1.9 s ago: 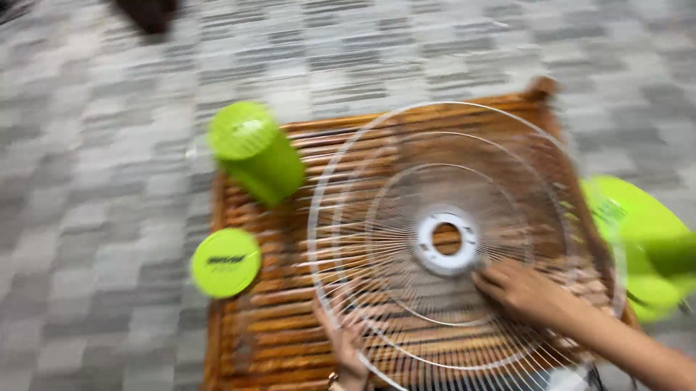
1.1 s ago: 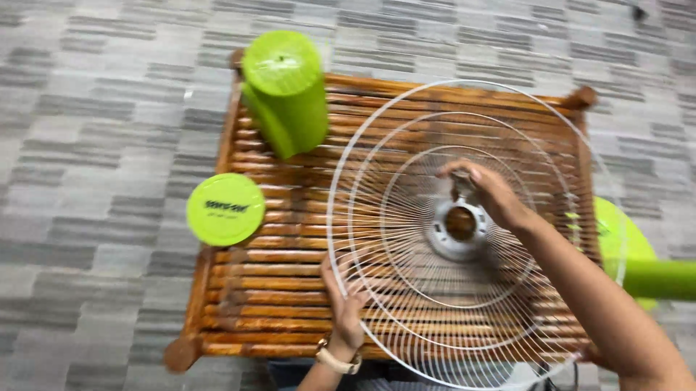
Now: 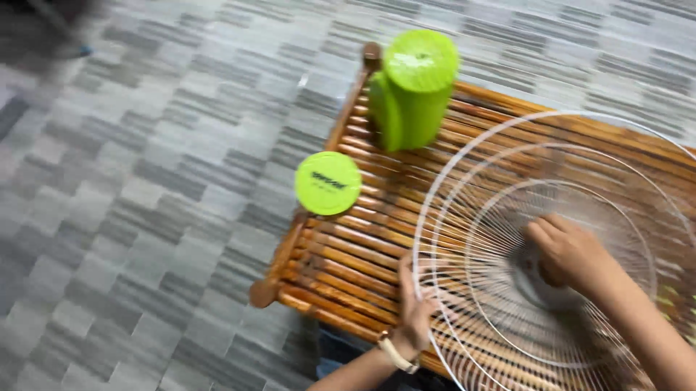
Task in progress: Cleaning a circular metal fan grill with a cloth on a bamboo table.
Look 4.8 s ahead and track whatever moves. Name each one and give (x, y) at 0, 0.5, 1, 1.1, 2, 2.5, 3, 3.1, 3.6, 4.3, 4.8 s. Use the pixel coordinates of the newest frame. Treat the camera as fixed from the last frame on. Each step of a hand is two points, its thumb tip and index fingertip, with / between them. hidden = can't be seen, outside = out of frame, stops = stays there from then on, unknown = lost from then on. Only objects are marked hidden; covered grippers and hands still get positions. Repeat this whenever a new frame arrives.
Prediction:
small grey cloth: (526, 250) (527, 247) (527, 249) (526, 247) (535, 250) (528, 242) (543, 222) (545, 219) (511, 245) (557, 200) (520, 211)
right hand: (543, 246)/(533, 232) (533, 240)/(527, 232) (532, 242)/(527, 234) (533, 240)/(527, 234) (550, 251)/(538, 237) (539, 249)/(525, 231) (556, 221)/(553, 209) (556, 220)/(553, 209) (530, 258)/(508, 242) (555, 206)/(558, 204) (536, 224)/(524, 212)

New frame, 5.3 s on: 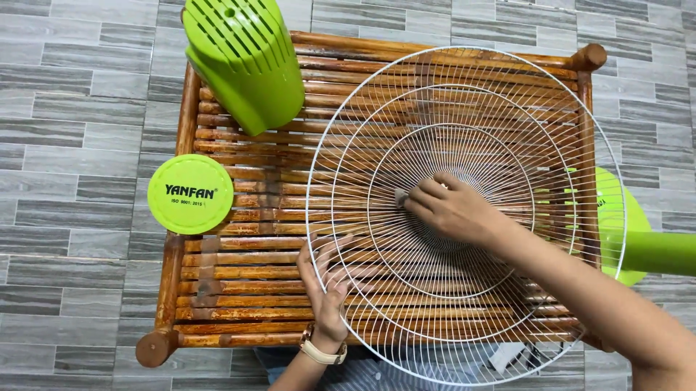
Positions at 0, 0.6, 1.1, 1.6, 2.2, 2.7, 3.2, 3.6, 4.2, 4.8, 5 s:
small grey cloth: (402, 199) (405, 208) (432, 149) (441, 112) (374, 213) (391, 251) (445, 247) (427, 205) (378, 216) stops
right hand: (428, 203)/(406, 190) (431, 211)/(407, 199) (446, 147)/(444, 152) (438, 115)/(432, 116) (379, 233)/(383, 231) (399, 274)/(404, 272) (447, 227)/(447, 224) (431, 196)/(431, 191) (390, 235)/(372, 226) (392, 231)/(379, 221) (397, 229)/(382, 221)

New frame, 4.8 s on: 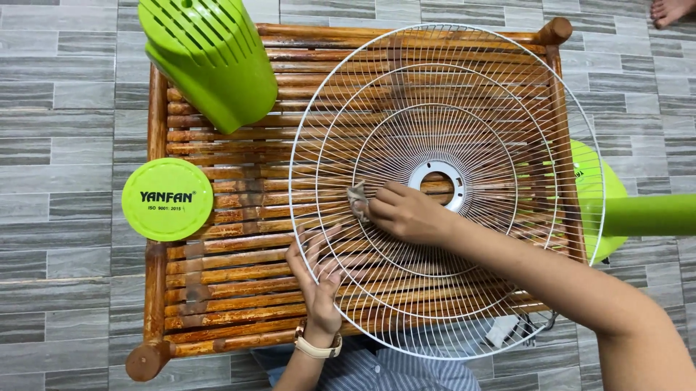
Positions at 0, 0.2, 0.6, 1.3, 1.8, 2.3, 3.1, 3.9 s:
white circular wire fan grill: (437, 189) (436, 189) (439, 191) (437, 187) (438, 189) (441, 188) (442, 201) (438, 204)
small grey cloth: (358, 201) (357, 203) (359, 199) (358, 203) (367, 226) (415, 267) (479, 258) (391, 279)
left hand: (337, 281)/(302, 230) (334, 275)/(302, 231) (338, 281)/(306, 232) (337, 283)/(302, 234) (339, 284)/(305, 235) (335, 285)/(299, 231) (332, 282)/(296, 237) (342, 299)/(301, 255)
right hand: (375, 218)/(362, 209) (381, 217)/(364, 210) (376, 214)/(364, 204) (362, 226)/(355, 212) (376, 260)/(364, 239) (436, 295)/(423, 284) (487, 266)/(486, 255) (417, 307)/(391, 290)

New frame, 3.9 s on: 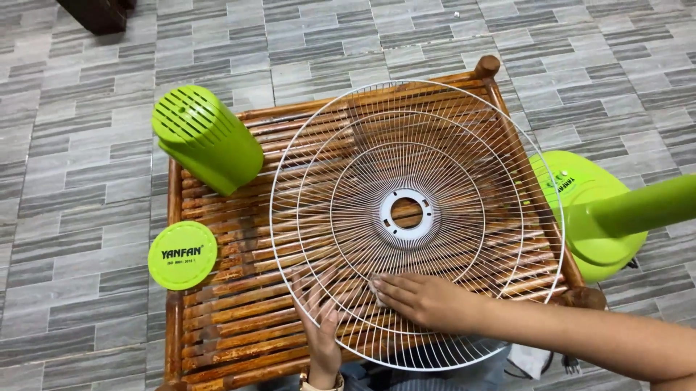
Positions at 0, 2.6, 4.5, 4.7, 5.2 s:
white circular wire fan grill: (406, 214) hidden (402, 210) (407, 216) (396, 226)
small grey cloth: (377, 288) (342, 273) hidden (350, 288) (354, 288)
right hand: (405, 311)/(377, 297) (343, 264)/(340, 258) (361, 276)/(354, 263) (349, 284)/(346, 273) (354, 281)/(347, 271)

